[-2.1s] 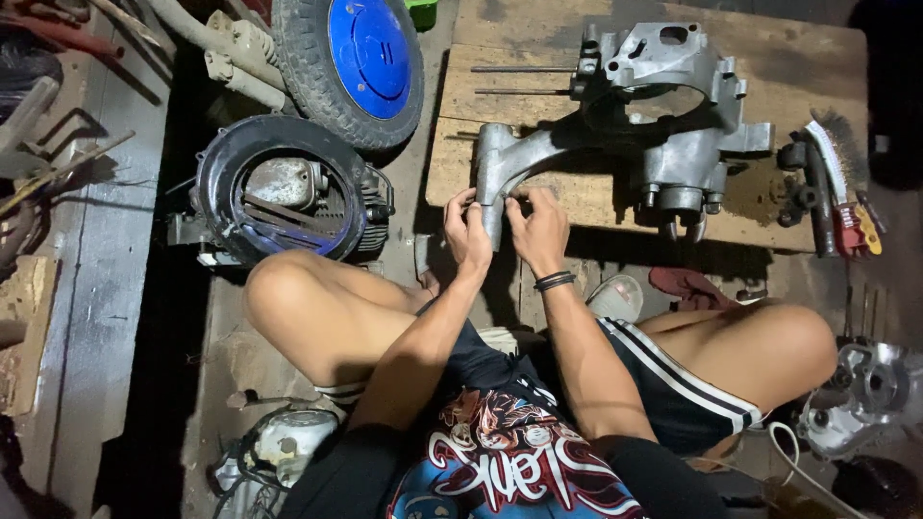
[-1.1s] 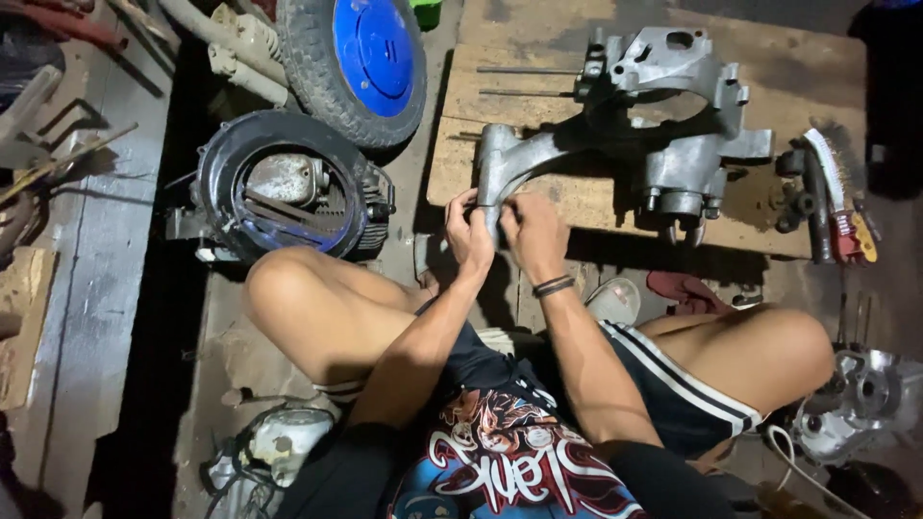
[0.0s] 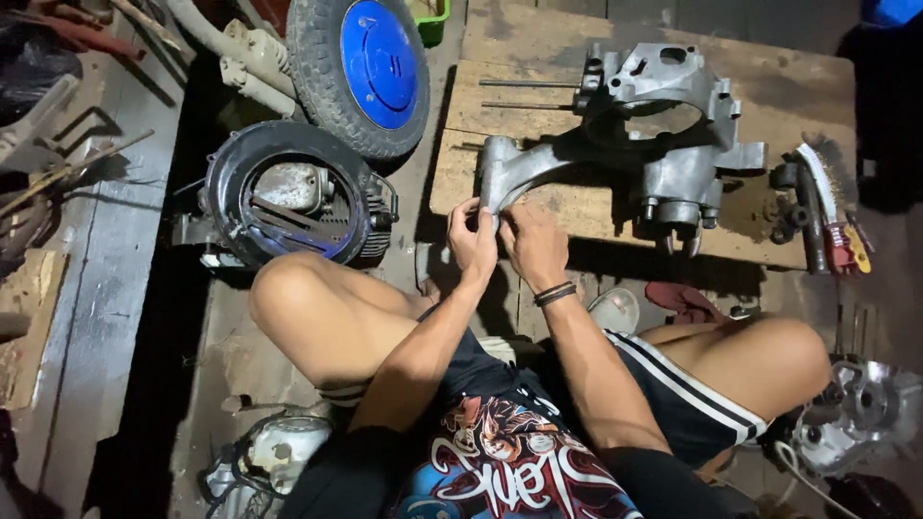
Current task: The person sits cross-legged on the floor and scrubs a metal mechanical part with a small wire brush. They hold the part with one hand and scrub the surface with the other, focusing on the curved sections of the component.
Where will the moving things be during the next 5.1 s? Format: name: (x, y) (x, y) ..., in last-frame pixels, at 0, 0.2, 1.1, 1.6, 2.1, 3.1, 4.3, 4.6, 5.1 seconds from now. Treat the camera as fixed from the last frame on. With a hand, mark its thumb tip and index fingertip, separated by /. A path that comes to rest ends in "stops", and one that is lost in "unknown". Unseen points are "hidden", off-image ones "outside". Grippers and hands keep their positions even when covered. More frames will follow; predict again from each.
right hand: (504, 225)/(505, 217) (513, 212)/(512, 207) (502, 222)/(506, 219) (512, 209)/(513, 203) (507, 215)/(509, 212) (524, 197)/(530, 193) (520, 196)/(527, 196) (517, 201)/(524, 202) (516, 209)/(521, 205)

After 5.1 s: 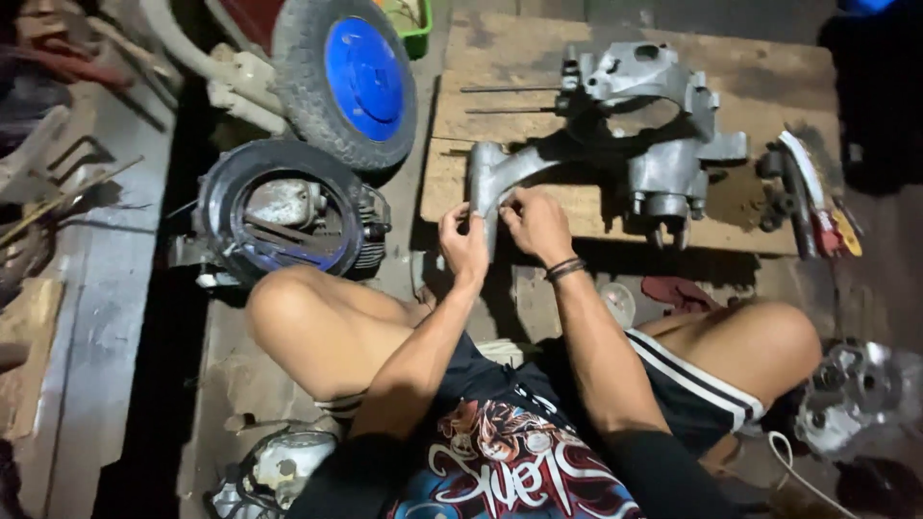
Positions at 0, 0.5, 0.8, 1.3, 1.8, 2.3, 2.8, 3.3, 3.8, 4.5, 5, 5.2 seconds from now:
grey metal engine crankcase with curved arm: (614, 147) (614, 148) (612, 146) (613, 146) (616, 146) (615, 144) (625, 122) (609, 83) (609, 73) stops
small grey scrubbing tool: (508, 199) (510, 192) (515, 187) (520, 191) (542, 185) (539, 190) (533, 181) (534, 153) (514, 148) hidden hidden hidden
left hand: (477, 215)/(467, 206) (476, 217)/(467, 206) (476, 215)/(465, 205) (476, 218)/(467, 207) (499, 236)/(468, 204) (494, 256)/(483, 207) (489, 238)/(476, 180) (485, 166)/(469, 130) (493, 164)/(473, 124) (493, 182)/(464, 134) (491, 191)/(467, 140) (491, 191)/(466, 141)
right hand: (504, 212)/(509, 208) (509, 203)/(513, 201) (516, 195)/(522, 194) (515, 198)/(522, 198) (541, 193)/(550, 185) (541, 201)/(548, 185) (533, 190)/(541, 177) (541, 161)/(543, 155) (517, 155)/(521, 145) (539, 138)/(540, 122) (523, 161)/(521, 147) (528, 161)/(527, 142)

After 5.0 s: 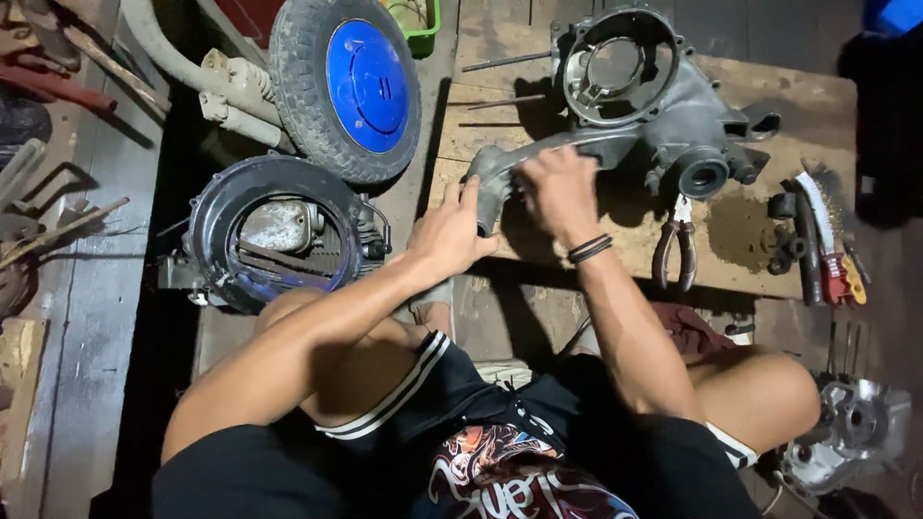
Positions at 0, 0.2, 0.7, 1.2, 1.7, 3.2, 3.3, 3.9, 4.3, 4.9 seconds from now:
left hand: (498, 241)/(475, 182) (497, 240)/(473, 182) (494, 241)/(472, 183) (493, 254)/(475, 195) (490, 255)/(473, 193) (487, 258)/(473, 195) (487, 256)/(473, 194) (489, 252)/(474, 191) stops
right hand: (531, 196)/(530, 182) (536, 195)/(536, 177) (519, 196)/(522, 189) (515, 205)/(519, 198) (513, 204)/(517, 198) (525, 196)/(526, 194) (519, 203)/(523, 197) (514, 214)/(517, 205) (512, 207)/(511, 202) (522, 189)/(526, 184)

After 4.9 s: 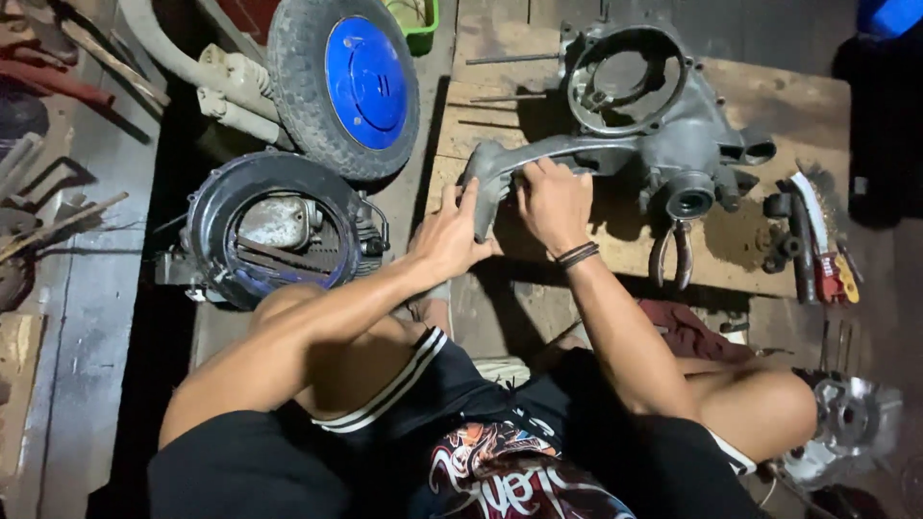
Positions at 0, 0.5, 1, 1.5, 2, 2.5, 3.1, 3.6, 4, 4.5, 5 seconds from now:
right hand: (523, 188)/(527, 183) (514, 182)/(517, 180) (514, 187)/(516, 181) (510, 184)/(510, 176) (501, 183)/(500, 179) (493, 204)/(497, 184) (502, 185)/(499, 177) (491, 200)/(497, 180) (500, 186)/(500, 177) (502, 194)/(499, 185) (502, 202)/(495, 188)

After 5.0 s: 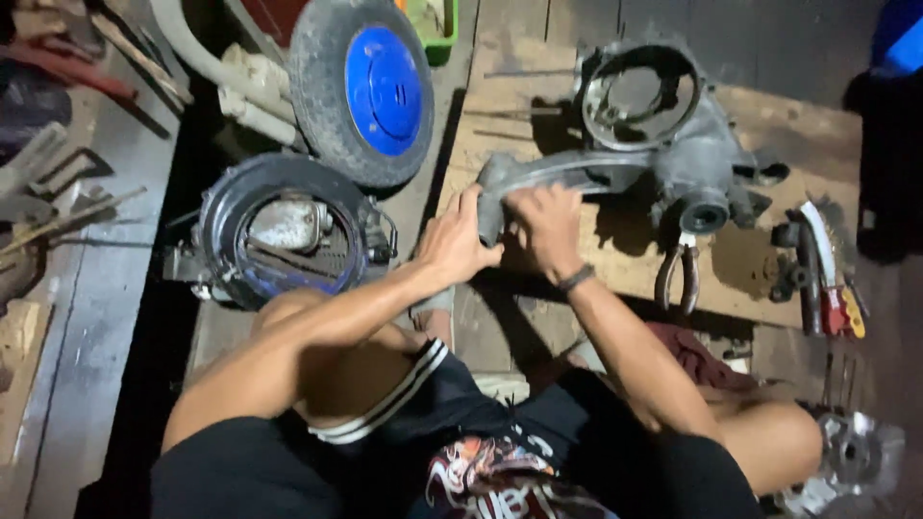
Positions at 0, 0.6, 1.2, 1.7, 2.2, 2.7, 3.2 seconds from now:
grey metal engine crankcase with curved arm: (646, 151) (650, 152) (652, 152) (644, 141) (639, 128) stops
small grey scrubbing tool: hidden hidden hidden (575, 185) (547, 177) (519, 169) hidden
left hand: (501, 248)/(481, 189) (498, 248)/(481, 192) (501, 240)/(485, 194) (515, 209)/(487, 179) (513, 171)/(489, 147) stops
right hand: (513, 216)/(507, 202) (514, 229)/(509, 205) (543, 198)/(544, 189) (575, 191)/(576, 182) (557, 185)/(560, 174) (529, 177)/(527, 167) (539, 178)/(538, 166)

